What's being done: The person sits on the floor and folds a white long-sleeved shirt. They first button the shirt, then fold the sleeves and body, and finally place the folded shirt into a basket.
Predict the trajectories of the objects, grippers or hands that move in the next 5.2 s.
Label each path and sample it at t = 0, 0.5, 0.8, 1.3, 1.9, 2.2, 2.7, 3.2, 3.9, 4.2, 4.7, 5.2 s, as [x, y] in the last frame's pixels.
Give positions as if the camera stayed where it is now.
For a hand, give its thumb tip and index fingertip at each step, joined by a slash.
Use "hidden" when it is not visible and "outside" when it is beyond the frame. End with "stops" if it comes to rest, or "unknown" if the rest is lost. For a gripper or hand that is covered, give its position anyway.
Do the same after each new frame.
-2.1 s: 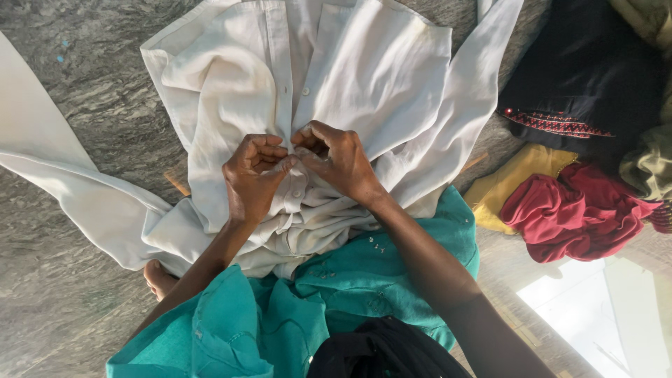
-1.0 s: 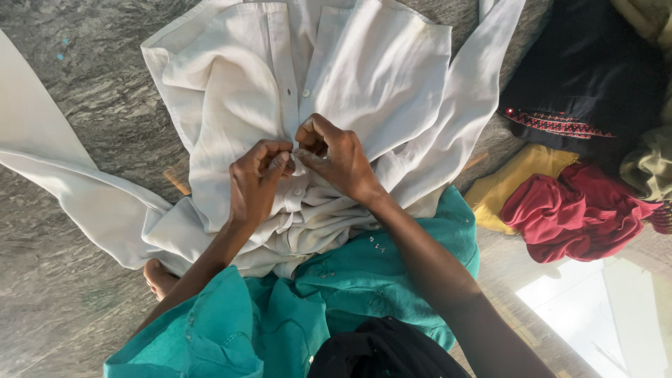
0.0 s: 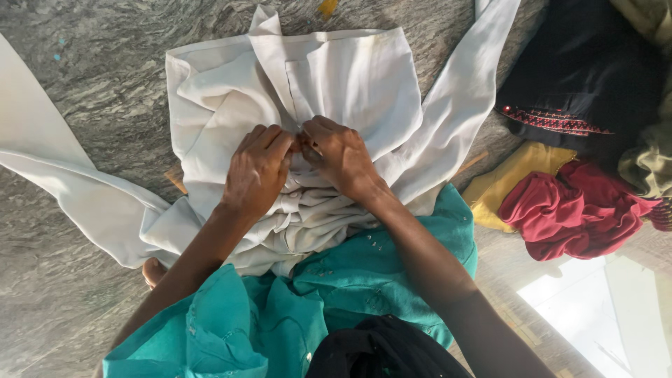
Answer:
white long-sleeved shirt: [299, 158] [300, 156] [301, 155] [301, 156] [300, 156] [300, 155] [300, 155] [300, 156] [299, 157] [298, 157] [298, 155] [294, 135]
left hand: [286, 158]/[288, 149] [286, 142]/[281, 130] [280, 139]/[274, 137] [290, 141]/[281, 128] [290, 143]/[283, 132] [291, 143]/[283, 134] [291, 142]/[285, 133] [289, 148]/[282, 132] [300, 153]/[286, 136] [300, 152]/[286, 135] [298, 149]/[291, 140] [251, 116]/[237, 78]
right hand: [305, 151]/[308, 139] [312, 144]/[315, 134] [311, 148]/[311, 133] [302, 151]/[312, 139] [300, 148]/[306, 138] [304, 144]/[312, 133] [298, 147]/[305, 136] [300, 143]/[306, 134] [298, 150]/[306, 137] [299, 143]/[309, 135] [296, 146]/[311, 121] [333, 112]/[331, 77]

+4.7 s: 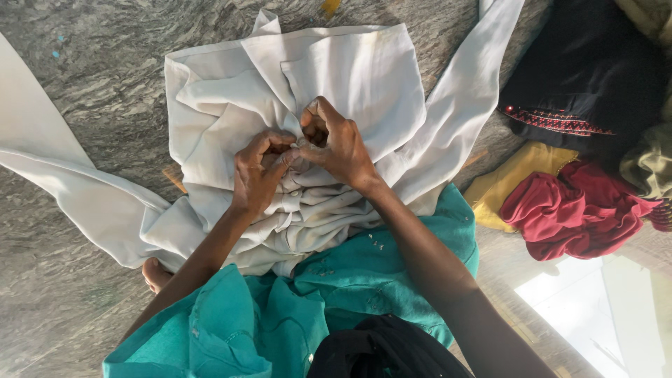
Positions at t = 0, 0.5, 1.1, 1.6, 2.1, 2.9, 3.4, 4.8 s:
white long-sleeved shirt: [297, 160] [293, 140] [285, 124] [282, 116] [258, 93] [260, 71] [252, 64] [257, 61]
left hand: [297, 153]/[290, 145] [250, 121]/[236, 82] [257, 158]/[246, 116] [270, 206]/[253, 169] [227, 87]/[211, 37] [275, 163]/[262, 132] [269, 221]/[267, 219] [274, 181]/[265, 175]
right hand: [295, 151]/[310, 126] [332, 116]/[330, 81] [337, 141]/[327, 105] [333, 161]/[334, 151] [325, 163]/[326, 147] [326, 151]/[322, 126] [308, 174]/[313, 165] [285, 188]/[290, 172]

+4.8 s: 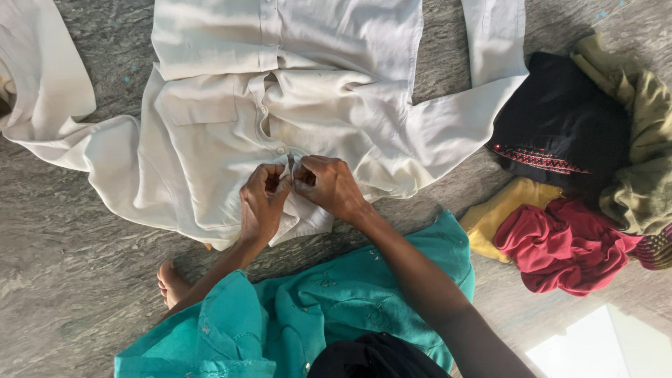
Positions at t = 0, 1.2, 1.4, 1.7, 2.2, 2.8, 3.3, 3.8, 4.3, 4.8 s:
white long-sleeved shirt: [284, 86] [284, 90] [285, 90] [284, 91] [285, 91] [289, 88] [282, 85] [278, 96] [278, 116] [235, 191]
left hand: [290, 179]/[282, 175] [286, 183]/[289, 180] [293, 188]/[288, 182] [296, 189]/[285, 185] [292, 183]/[287, 177] [304, 204]/[289, 177] [271, 202]/[267, 194] [230, 199]/[241, 187] [229, 208]/[242, 202] [130, 236]/[145, 213]
right hand: [298, 186]/[303, 173] [302, 182]/[300, 170] [301, 183]/[297, 172] [297, 188]/[297, 174] [299, 183]/[304, 163] [302, 180]/[303, 162] [312, 207]/[317, 187] [328, 194]/[320, 184] [326, 209]/[317, 212] [298, 251]/[310, 226]

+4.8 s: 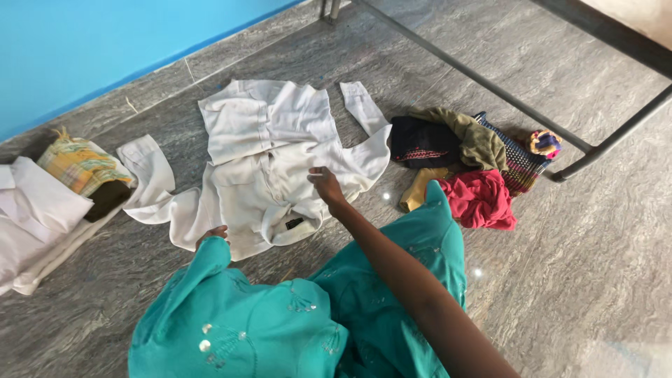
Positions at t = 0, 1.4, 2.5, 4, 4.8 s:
white long-sleeved shirt: [275, 160] [281, 151] [280, 136] [285, 108] [285, 115]
left hand: [223, 222]/[225, 218] [230, 230]/[210, 233] [200, 201]/[207, 199] [213, 175]/[206, 176] [231, 177]/[229, 173]
right hand: [308, 178]/[309, 173] [352, 185]/[350, 190] [389, 172]/[400, 159] [383, 139]/[376, 135] [374, 156]/[381, 146]

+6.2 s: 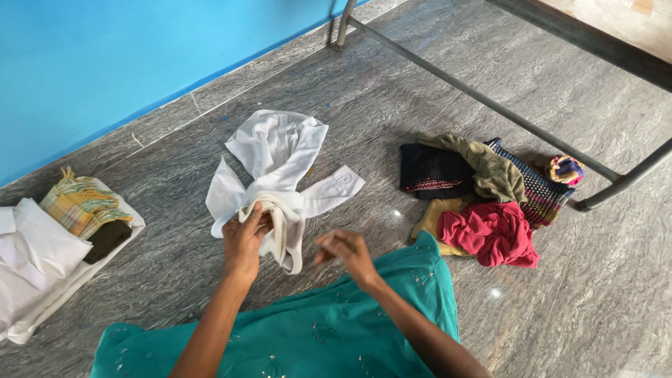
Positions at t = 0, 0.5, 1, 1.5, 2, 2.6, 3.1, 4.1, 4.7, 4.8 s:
white long-sleeved shirt: [275, 184] [287, 179] [291, 199] [286, 215] [290, 41] [303, 182] [300, 187] [296, 184] [278, 186] [275, 186]
left hand: [256, 205]/[266, 204] [297, 228]/[306, 228] [95, 198]/[95, 190] [160, 134]/[169, 126] [106, 20]/[90, 12] [238, 263]/[236, 255] [247, 264]/[237, 250] [211, 248]/[211, 251] [276, 263]/[274, 241] [275, 270]/[283, 255]
right hand: [328, 240]/[319, 244] [321, 219]/[326, 197] [473, 155]/[467, 136] [422, 119]/[422, 107] [458, 17]/[452, 9] [391, 222]/[388, 211] [385, 226]/[386, 212] stops

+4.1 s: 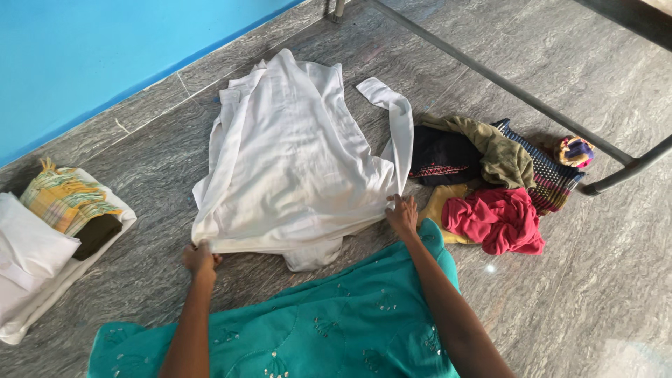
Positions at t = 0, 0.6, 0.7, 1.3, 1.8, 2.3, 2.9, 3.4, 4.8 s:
white long-sleeved shirt: [292, 168] [273, 170] [269, 170] [244, 204] [243, 208] [265, 207] [279, 215] [280, 213] [280, 228]
left hand: [202, 236]/[203, 239] [271, 253]/[269, 229] [271, 259]/[279, 243] [173, 292]/[152, 297] [174, 291]/[146, 285] [222, 274]/[194, 256] [217, 311]/[213, 269] [225, 308]/[221, 263] [187, 246]/[177, 246]
right hand: [385, 210]/[389, 196] [383, 212]/[388, 196] [384, 212]/[388, 196] [380, 217]/[383, 201] [334, 186]/[325, 178] [381, 202]/[375, 192] [406, 228]/[402, 224] [409, 223]/[411, 223] [365, 156]/[370, 149]

